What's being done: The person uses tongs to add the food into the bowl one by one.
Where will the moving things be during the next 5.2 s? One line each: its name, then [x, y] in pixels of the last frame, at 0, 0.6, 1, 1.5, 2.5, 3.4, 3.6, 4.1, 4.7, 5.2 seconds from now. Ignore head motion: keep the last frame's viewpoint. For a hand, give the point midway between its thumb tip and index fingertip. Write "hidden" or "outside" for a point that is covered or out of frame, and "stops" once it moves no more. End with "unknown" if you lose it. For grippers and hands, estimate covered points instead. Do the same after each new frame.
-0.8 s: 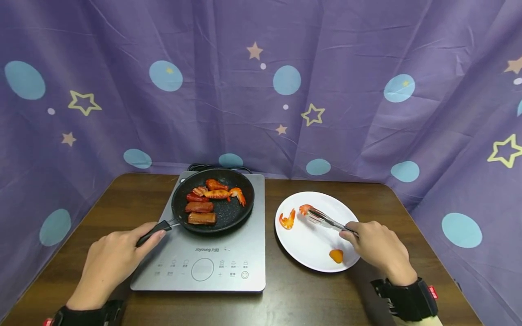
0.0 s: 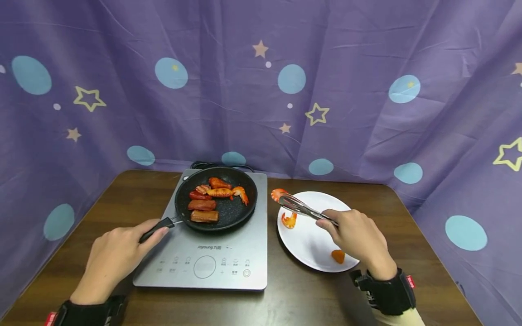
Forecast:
metal tongs: [311, 213] [270, 202] [255, 202] [249, 202] [248, 194] [256, 193] [268, 191] [310, 201] [327, 215] [324, 214]
red-orange shrimp: [279, 195] [239, 193] [227, 199] [223, 203] [223, 205] stops
right hand: [314, 226] [278, 213] [266, 211] [257, 208] [255, 198] [264, 197] [280, 196] [312, 205] [329, 219] [325, 216]

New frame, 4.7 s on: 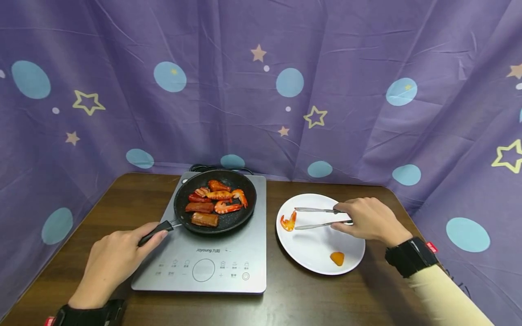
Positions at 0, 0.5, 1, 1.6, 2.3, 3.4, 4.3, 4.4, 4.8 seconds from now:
metal tongs: [326, 217] [323, 216] [316, 213] [315, 215] [317, 219] [320, 223] [295, 205] [286, 203] [263, 201]
yellow-orange shrimp: [289, 223] [289, 223] [289, 223] [290, 220] [291, 219] [291, 220] [263, 200] [253, 199] [232, 207]
right hand: [327, 221] [324, 218] [319, 216] [321, 220] [323, 225] [328, 230] [305, 211] [297, 209] [274, 205]

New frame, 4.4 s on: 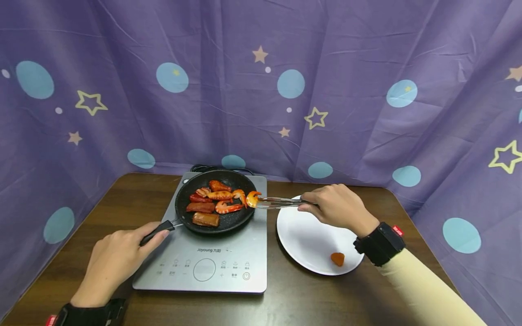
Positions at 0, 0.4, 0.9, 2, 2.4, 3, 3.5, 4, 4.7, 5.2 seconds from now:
metal tongs: [286, 203] [264, 201] [250, 205] [247, 206] [250, 196] [290, 190] [329, 208] [356, 228] [369, 252] [367, 255]
yellow-orange shrimp: [254, 199] [234, 207] [227, 214] [226, 221] stops
right hand: [298, 209] [275, 205] [256, 205] [250, 204] [254, 196] [298, 195] [332, 213] [358, 232] [375, 261] [375, 264]

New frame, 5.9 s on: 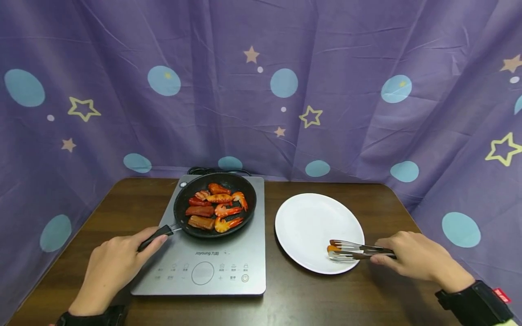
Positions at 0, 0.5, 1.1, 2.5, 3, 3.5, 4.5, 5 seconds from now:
metal tongs: [363, 252] [358, 250] [340, 229] [255, 197] [254, 198] [256, 199] [264, 192] [315, 194]
small orange-brown food chunk: [333, 249] [330, 246] [310, 225] [235, 199] [235, 202] [234, 203] stops
right hand: [371, 261] [366, 259] [347, 237] [260, 202] [258, 205] [261, 205] [270, 196] [317, 202]

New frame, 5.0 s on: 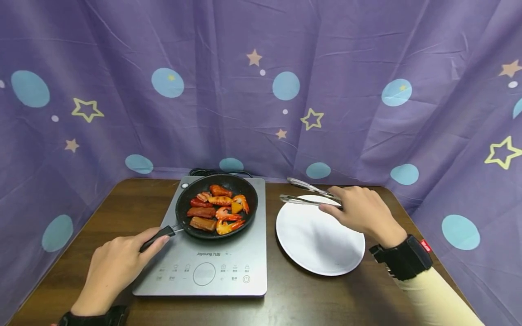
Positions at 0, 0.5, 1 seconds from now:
metal tongs: [316, 196] [338, 219] [332, 229]
right hand: [318, 203] [339, 225] [333, 235]

